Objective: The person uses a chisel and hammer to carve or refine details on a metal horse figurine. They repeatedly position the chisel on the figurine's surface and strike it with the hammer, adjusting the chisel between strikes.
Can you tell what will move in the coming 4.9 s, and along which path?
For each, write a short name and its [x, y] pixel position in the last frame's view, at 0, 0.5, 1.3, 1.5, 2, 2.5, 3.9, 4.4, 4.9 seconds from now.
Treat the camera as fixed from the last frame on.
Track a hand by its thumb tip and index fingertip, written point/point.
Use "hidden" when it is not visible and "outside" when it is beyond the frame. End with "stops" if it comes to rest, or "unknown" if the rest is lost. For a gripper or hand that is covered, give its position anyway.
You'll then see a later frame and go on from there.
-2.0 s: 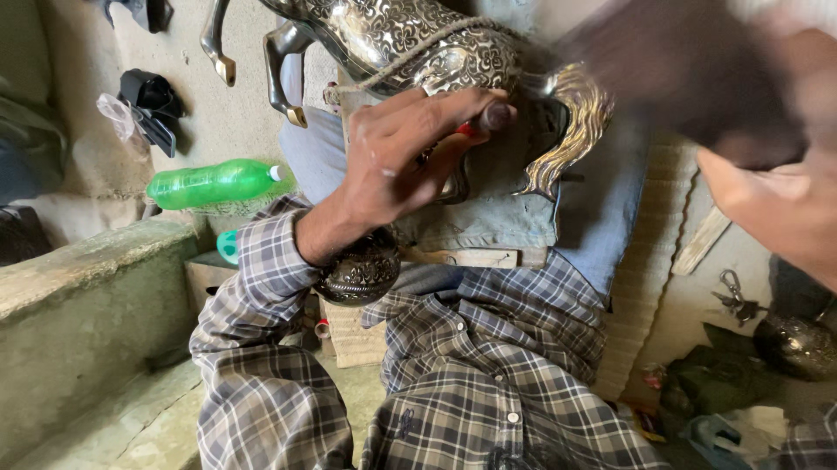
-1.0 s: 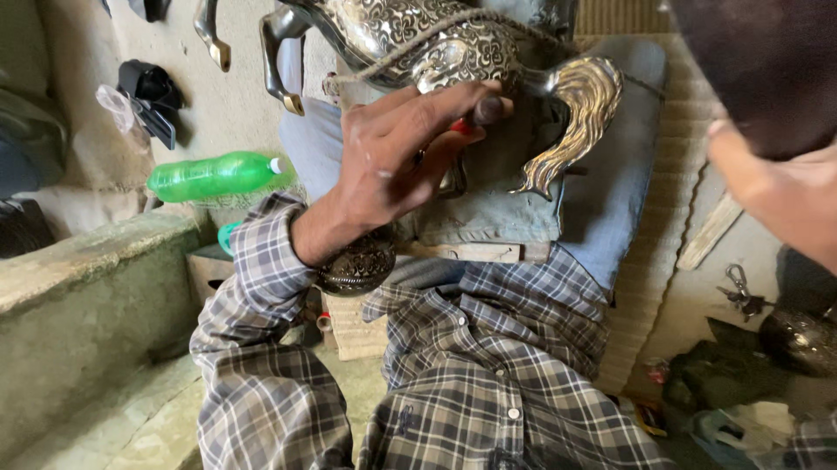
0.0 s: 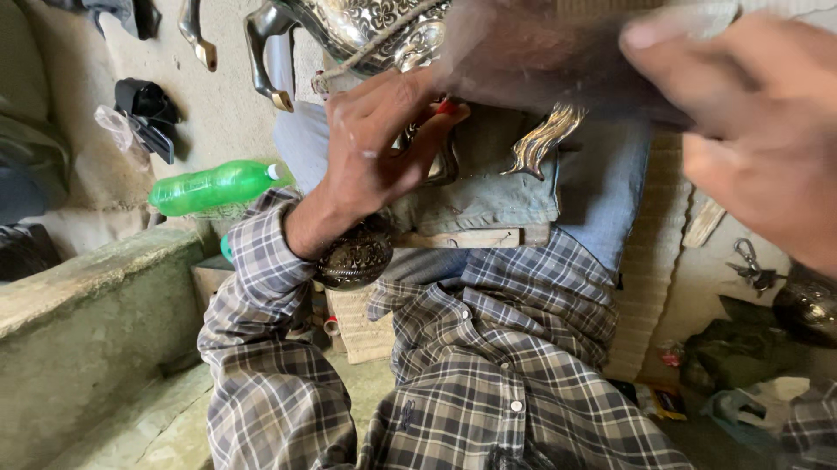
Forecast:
red-banded metal chisel: [446, 107] [398, 74] [438, 88] [440, 95] [437, 107] [443, 101] [445, 117] [419, 133] [441, 121]
dark wooden mallet bar: [575, 68] [687, 106] [654, 84] [622, 73] [570, 74] [659, 60] [608, 56] [556, 77] [557, 62]
left hand: [448, 109]/[459, 66] [418, 91]/[399, 33] [435, 100]/[436, 56] [438, 105]/[441, 70] [445, 110]/[437, 75] [442, 110]/[438, 74] [446, 125]/[441, 96] [449, 124]/[440, 98] [447, 128]/[439, 85]
right hand: [704, 121]/[657, 35] [628, 169]/[695, 89] [650, 156]/[749, 49] [653, 155]/[685, 63] [684, 129]/[638, 36] [710, 122]/[643, 44] [710, 113]/[631, 40] [710, 110]/[622, 36] [704, 110]/[614, 42]

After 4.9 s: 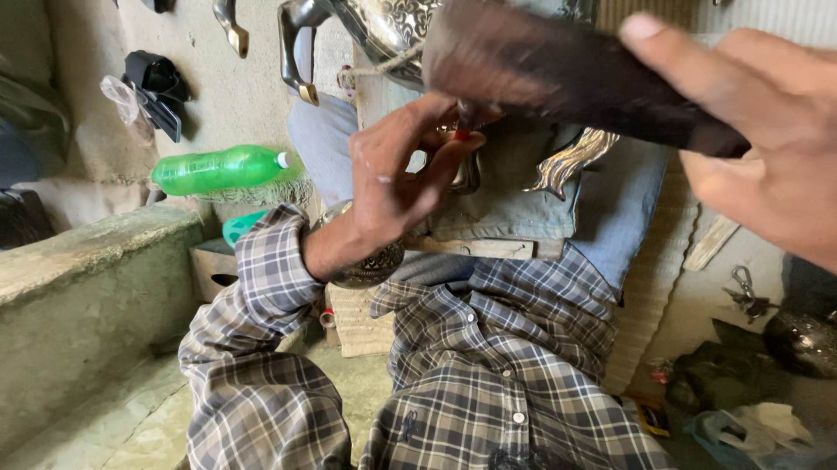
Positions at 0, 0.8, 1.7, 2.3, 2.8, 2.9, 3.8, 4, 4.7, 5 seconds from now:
red-banded metal chisel: [463, 128] [464, 141] [466, 166] [471, 165] [476, 153] [470, 164] [482, 160] [480, 156] [478, 168] [493, 162]
dark wooden mallet bar: [582, 78] [592, 90] [604, 128] [611, 122] [666, 78] [607, 124] [634, 87] [666, 82] [606, 137] [722, 82]
left hand: [467, 135]/[466, 92] [466, 154]/[462, 117] [467, 170]/[479, 147] [466, 172]/[473, 141] [458, 170]/[473, 120] [464, 170]/[474, 123] [467, 175]/[480, 139] [462, 171]/[481, 123] [464, 175]/[482, 136] [481, 174]/[492, 137]
right hand: [721, 140]/[641, 66] [694, 143]/[657, 49] [715, 153]/[671, 63] [727, 169]/[698, 78] [706, 160]/[688, 59] [715, 159]/[673, 72] [707, 163]/[680, 70] [725, 166]/[684, 78] [698, 171]/[695, 64] [703, 184]/[697, 85]

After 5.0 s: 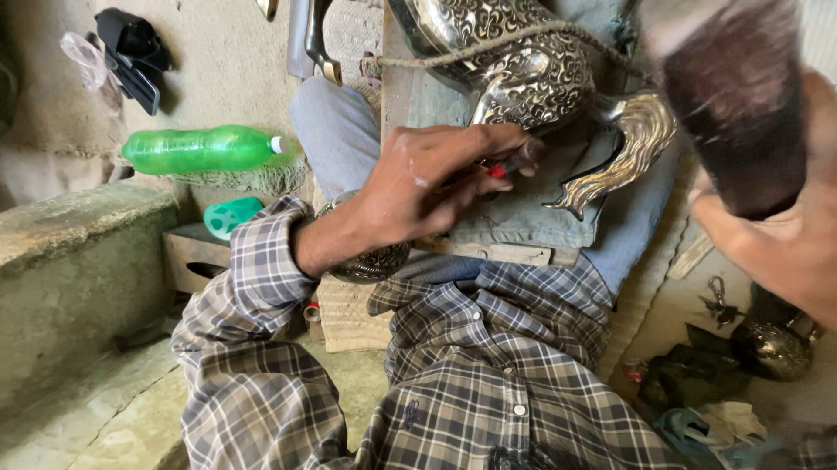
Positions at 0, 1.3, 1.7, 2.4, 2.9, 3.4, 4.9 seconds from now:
red-banded metal chisel: [510, 164] [539, 150] [546, 158] [537, 160] [547, 161] [542, 166] [564, 175]
dark wooden mallet bar: [735, 104] [795, 242] [764, 154] [690, 153] [749, 150] [690, 156] outside
left hand: [495, 175]/[514, 139] [527, 166]/[555, 114] [508, 157]/[562, 122] [522, 164]/[566, 128] [519, 166]/[565, 135] [527, 177]/[571, 136] [535, 188]/[588, 154]
right hand: [703, 200]/[714, 105] [719, 228]/[757, 211] [714, 224]/[756, 162] [712, 210]/[763, 154] [705, 204]/[755, 145] [706, 208]/[781, 140] [748, 202]/[778, 183]

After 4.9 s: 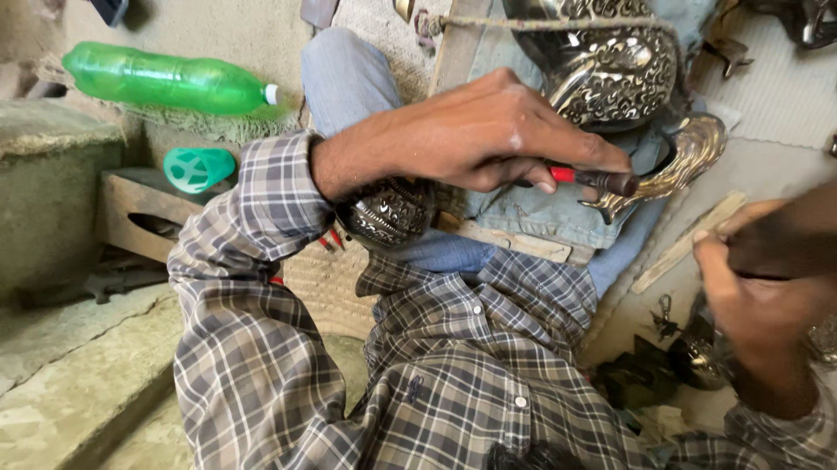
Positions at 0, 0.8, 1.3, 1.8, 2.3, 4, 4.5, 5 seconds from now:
red-banded metal chisel: [585, 178] [584, 187] [588, 188] [575, 189] [332, 111] [455, 97] [486, 41] [456, 92]
dark wooden mallet bar: [791, 238] [712, 217] [802, 265] [681, 217] [741, 169] [611, 263] [624, 280] [624, 280]
engraved metal horse figurine: [599, 50] [599, 50] [599, 50] [599, 50] [599, 50] outside stops
twisted tie-down rope: [575, 23] [575, 23] [575, 23] [575, 23] [575, 23] [575, 23] outside [664, 164]
left hand: [551, 187]/[614, 161] [556, 195]/[623, 174] [557, 198]/[621, 177] [558, 183]/[614, 178] [349, 108]/[330, 54] [452, 77]/[478, 33] [483, 9]/outside [463, 92]/[469, 90]
right hand: [712, 231]/[744, 217] [722, 237]/[752, 218] [739, 243]/[762, 244] [715, 240]/[759, 213] [630, 215]/[716, 187] [601, 266]/[601, 229] outside unknown

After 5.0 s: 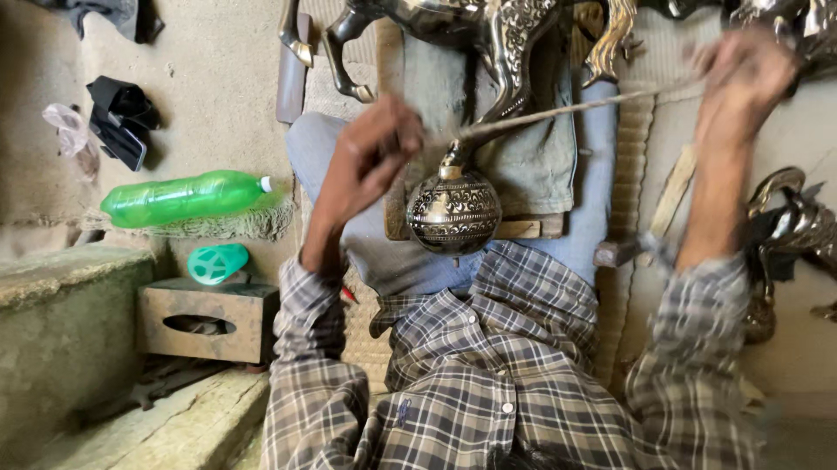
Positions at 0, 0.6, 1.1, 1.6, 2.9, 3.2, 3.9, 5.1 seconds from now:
red-banded metal chisel: [416, 138] [407, 182] [346, 203] [402, 168] [519, 115] [524, 117] [513, 133] [515, 133]
dark wooden mallet bar: [617, 252] [617, 252] [617, 252] [617, 252] [679, 148] [719, 149] [627, 99] [636, 89]
twisted tie-down rope: [562, 111] [519, 140] [459, 184] [523, 191] stops
left hand: [416, 131]/[420, 127] [403, 179]/[415, 163] [356, 203]/[365, 184] [410, 177]/[413, 154] [510, 142]/[536, 81] [507, 146]/[539, 82] [497, 142]/[533, 103] [494, 148]/[528, 105]

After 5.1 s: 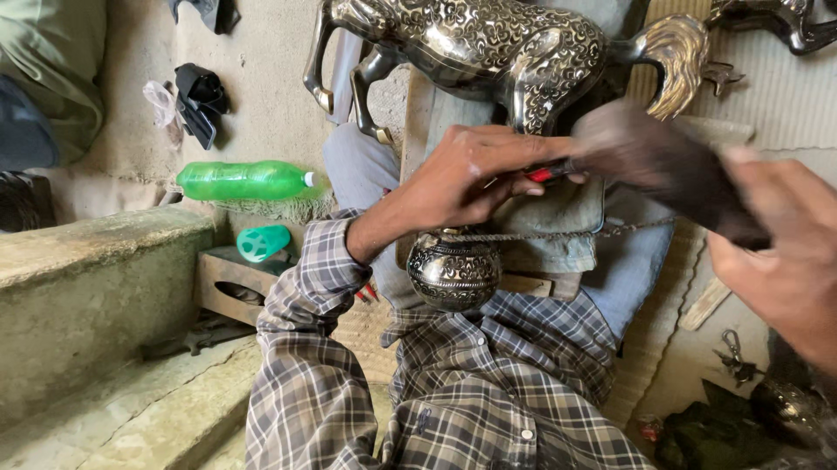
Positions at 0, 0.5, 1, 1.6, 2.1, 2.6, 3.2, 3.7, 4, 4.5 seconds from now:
red-banded metal chisel: [552, 171] [556, 168] [548, 177] [554, 174] [541, 179] [548, 177] [545, 181] [540, 186] stops
dark wooden mallet bar: [671, 175] [736, 145] [675, 174] [705, 154] [658, 170] [761, 144] [688, 172] [677, 163] [658, 178] [729, 144]
left hand: [529, 181]/[569, 147] [533, 184]/[570, 143] [525, 180]/[568, 150] [525, 184]/[570, 149] [507, 186]/[561, 149] [518, 190]/[557, 152] [511, 194]/[556, 151] [504, 196]/[555, 158] [491, 200]/[547, 158] [495, 195]/[543, 160]
right hand: [707, 222]/[749, 147] [704, 226]/[725, 145] [712, 221]/[724, 159] [715, 226]/[742, 165] [715, 227]/[731, 160] [710, 223]/[716, 182] [703, 225]/[734, 150] [693, 231]/[716, 150] [696, 226]/[713, 162] [689, 224]/[714, 156]

